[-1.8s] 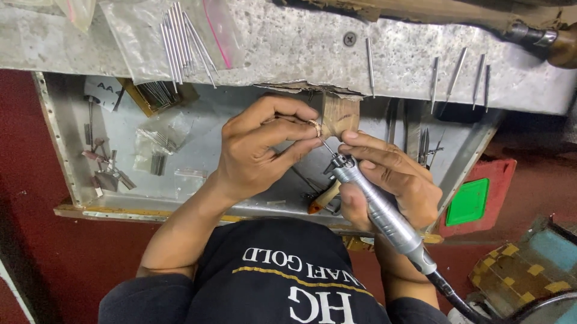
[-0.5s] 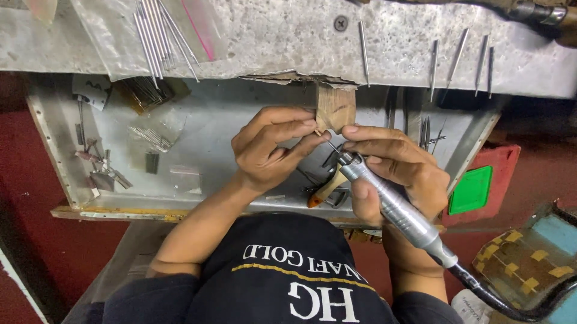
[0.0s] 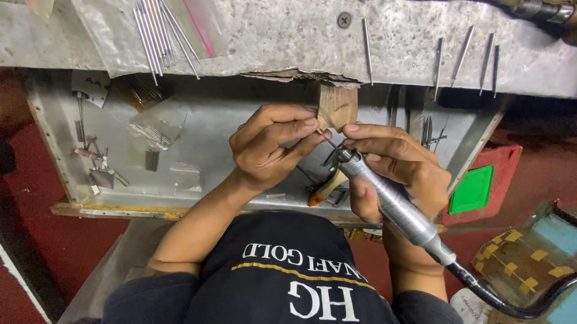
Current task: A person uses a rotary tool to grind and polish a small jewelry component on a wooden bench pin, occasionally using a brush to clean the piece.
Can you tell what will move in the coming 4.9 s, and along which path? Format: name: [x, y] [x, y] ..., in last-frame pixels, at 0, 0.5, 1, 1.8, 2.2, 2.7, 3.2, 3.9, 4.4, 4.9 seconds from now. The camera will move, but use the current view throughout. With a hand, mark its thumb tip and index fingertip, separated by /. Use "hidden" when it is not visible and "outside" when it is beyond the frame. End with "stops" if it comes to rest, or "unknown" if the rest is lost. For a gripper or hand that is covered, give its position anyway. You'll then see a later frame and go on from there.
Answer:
right hand: [348, 181]/[357, 166] [348, 181]/[361, 164] [347, 180]/[355, 162] [344, 178]/[366, 166] [340, 180]/[364, 164] [330, 178]/[364, 168] [354, 177]/[376, 164] [348, 177]/[370, 164] [331, 175]/[363, 167] [340, 179]/[372, 165]

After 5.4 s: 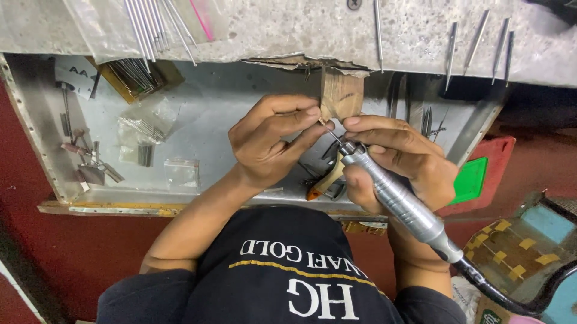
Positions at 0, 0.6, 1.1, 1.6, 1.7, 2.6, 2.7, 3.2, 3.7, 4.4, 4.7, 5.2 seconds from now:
right hand: [354, 170]/[379, 158] [329, 167]/[359, 163] [327, 163]/[354, 158] [323, 159]/[350, 152] [323, 160]/[351, 152] [349, 169]/[379, 157] [346, 168]/[373, 159] [326, 168]/[364, 162] [334, 169]/[379, 161] [340, 172]/[380, 157] [338, 173]/[379, 158] [327, 170]/[366, 157]

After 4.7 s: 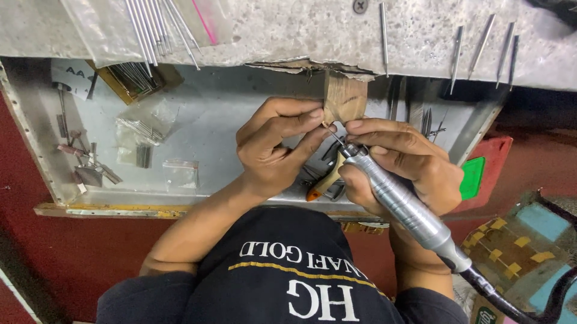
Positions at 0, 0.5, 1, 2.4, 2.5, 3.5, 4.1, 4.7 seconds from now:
right hand: [341, 178]/[383, 163] [330, 174]/[370, 162] [335, 177]/[375, 160] [326, 171]/[352, 155] [326, 176]/[356, 164] [337, 176]/[374, 159] [326, 170]/[359, 151] [323, 167]/[353, 153]

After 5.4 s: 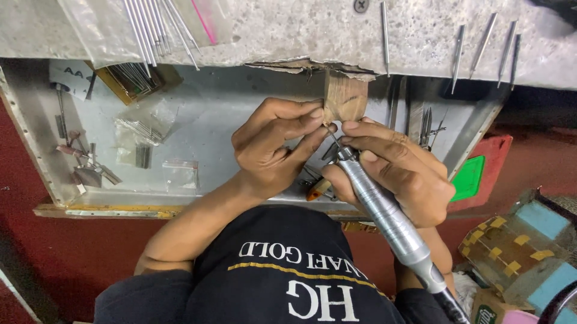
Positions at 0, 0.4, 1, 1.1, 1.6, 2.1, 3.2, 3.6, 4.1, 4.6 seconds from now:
silver rotary tool handpiece: [388, 216] [397, 210] [393, 210] [395, 210] [399, 209] stops
right hand: [319, 176]/[364, 165] [339, 178]/[363, 163] [325, 175]/[358, 160] [325, 176]/[360, 159] [341, 173]/[362, 159] [337, 177]/[367, 159] [325, 172]/[352, 156] [325, 171]/[354, 157] [335, 178]/[359, 158] [326, 173]/[355, 158]

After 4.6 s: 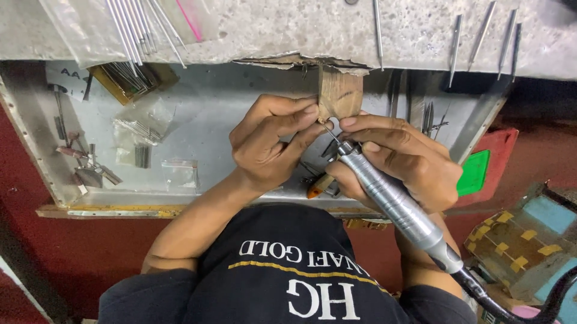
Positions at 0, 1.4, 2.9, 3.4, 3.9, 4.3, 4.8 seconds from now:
small gold ring: [325, 123] [319, 149] [315, 165] [328, 202] [360, 244] [379, 247] [383, 249]
silver rotary tool handpiece: [397, 202] [438, 145] [401, 78] stops
paintbrush with orange-tipped handle: [323, 183] [323, 183] [456, 217] [531, 296] outside outside outside
left hand: [325, 126]/[311, 109] [305, 150]/[314, 147] [317, 178]/[316, 165] [324, 212]/[322, 202] [357, 239]/[367, 226] [374, 241]/[391, 230] [380, 245]/[399, 229]
right hand: [322, 170]/[352, 154] [424, 134]/[417, 124] [397, 184]/[402, 164] [437, 229]/[464, 203] [379, 241]/[378, 224] [364, 250]/[372, 244] [367, 253]/[378, 250]

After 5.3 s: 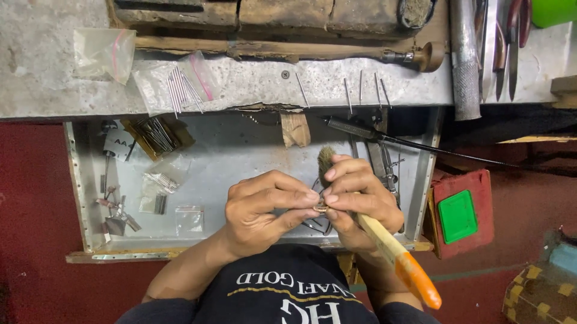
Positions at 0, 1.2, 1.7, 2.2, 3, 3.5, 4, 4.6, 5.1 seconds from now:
small gold ring: [321, 208] [280, 174] [274, 183] [269, 191] hidden hidden [273, 185] [262, 147] [332, 173]
silver rotary tool handpiece: [352, 128] [352, 128] [352, 128] [352, 128] [358, 117] [368, 186] [280, 207] [272, 185] [309, 206]
paintbrush with orange-tipped handle: [371, 225] [346, 230] [341, 216] [336, 214] [330, 214] stops
dark-handled chuck key: hidden hidden hidden hidden [360, 208] [360, 208] [360, 208] [354, 214] [343, 224]
left hand: [317, 208]/[319, 198] [274, 192]/[280, 171] [258, 199]/[288, 173] [277, 205]/[274, 194] [278, 253]/[273, 240] [277, 260]/[268, 245] [291, 201]/[285, 183] [259, 194]/[269, 151] [304, 212]/[333, 177]
right hand: [324, 208]/[325, 203] [342, 193]/[340, 173] [316, 199]/[326, 193] [327, 197]/[319, 191] [346, 127]/[352, 109] [349, 191]/[365, 177] [329, 231]/[330, 230] [347, 214]/[351, 200] [360, 245]/[360, 220]

